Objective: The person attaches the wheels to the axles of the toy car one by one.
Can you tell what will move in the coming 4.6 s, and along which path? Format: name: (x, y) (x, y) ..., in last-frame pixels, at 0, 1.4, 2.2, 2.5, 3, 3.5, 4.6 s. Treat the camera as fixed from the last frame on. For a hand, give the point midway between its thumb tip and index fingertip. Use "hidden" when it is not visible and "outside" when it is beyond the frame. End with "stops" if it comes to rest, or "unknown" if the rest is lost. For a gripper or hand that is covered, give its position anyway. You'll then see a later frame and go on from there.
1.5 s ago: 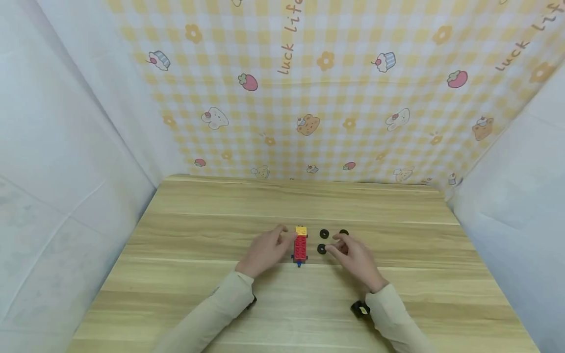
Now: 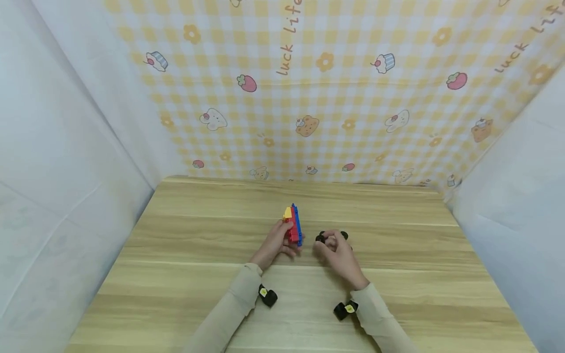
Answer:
red, yellow and blue toy car: (293, 225) (302, 206) stops
black toy wheel: (320, 238) (308, 217) (307, 218) (306, 218) (306, 217) stops
left hand: (291, 223) (301, 208) stops
right hand: (316, 241) (306, 217) (304, 215) (303, 215) (303, 217) (320, 220) (343, 249)

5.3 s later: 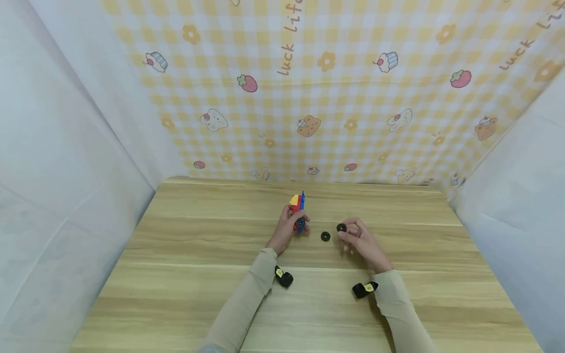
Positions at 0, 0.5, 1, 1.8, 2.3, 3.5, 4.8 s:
red, yellow and blue toy car: (298, 212) (300, 217) (300, 218) (301, 223) (300, 223) (302, 222) (302, 209)
black toy wheel: (300, 224) (300, 226) (302, 229) (301, 233) (300, 235) (304, 233) hidden
black toy wheel: (342, 228) (319, 210) (311, 209) (307, 209) (307, 209) (310, 208) (310, 202)
right hand: (338, 230) (317, 208) (311, 208) (304, 212) (303, 213) (307, 214) (296, 222)

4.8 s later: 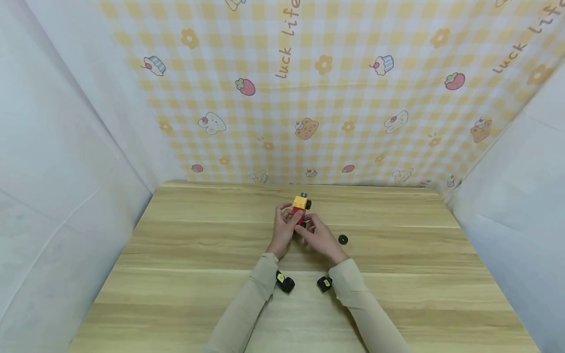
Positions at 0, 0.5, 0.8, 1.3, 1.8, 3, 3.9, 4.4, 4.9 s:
black toy wheel: (308, 204) (314, 209) (320, 205) hidden hidden (294, 198) stops
black toy wheel: (343, 239) (343, 239) (343, 239) (343, 239) (343, 239) (343, 239) (343, 239) (344, 237) (344, 226)
right hand: (295, 224) (300, 221) (306, 215) (307, 212) (302, 218) (322, 217) (345, 236) (341, 238) (341, 226)

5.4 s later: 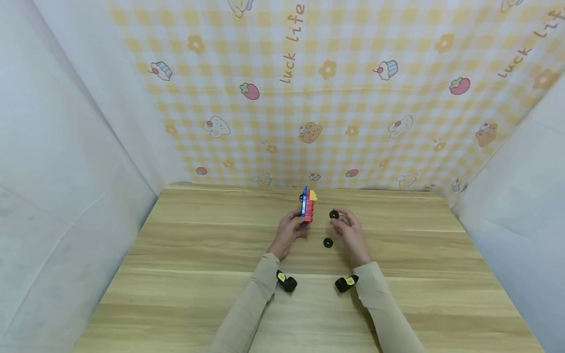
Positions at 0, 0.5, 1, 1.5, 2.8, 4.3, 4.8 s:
black toy wheel: (334, 215) (316, 208) (307, 212) (302, 215) (298, 222) (298, 225) (295, 218)
right hand: (330, 215) (313, 208) (306, 211) (302, 213) (305, 216) (300, 216) (327, 214)

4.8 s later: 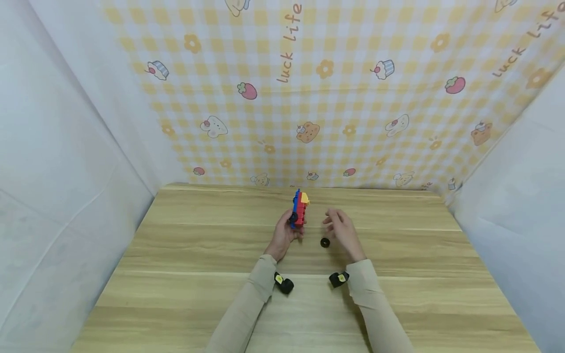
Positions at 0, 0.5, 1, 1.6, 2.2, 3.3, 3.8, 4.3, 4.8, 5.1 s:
red, yellow and blue toy car: (299, 210) (300, 210) (299, 214) (304, 219) (304, 219) (305, 223) (304, 225) stops
black toy wheel: (293, 218) (293, 219) (291, 222) (299, 229) (300, 226) (301, 229) (300, 232) stops
black toy wheel: (325, 242) (325, 242) (325, 242) (327, 224) (313, 205) (306, 207) (305, 208) hidden hidden hidden
right hand: (325, 213) (335, 231) (322, 243) (323, 224) (310, 204) (302, 207) stops

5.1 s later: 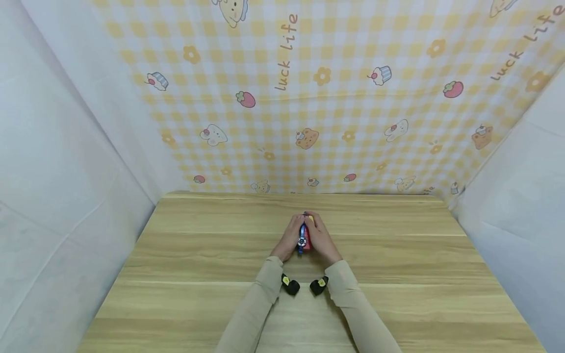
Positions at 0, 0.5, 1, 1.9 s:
right hand: (303, 215) (304, 214) (307, 222) (312, 229)

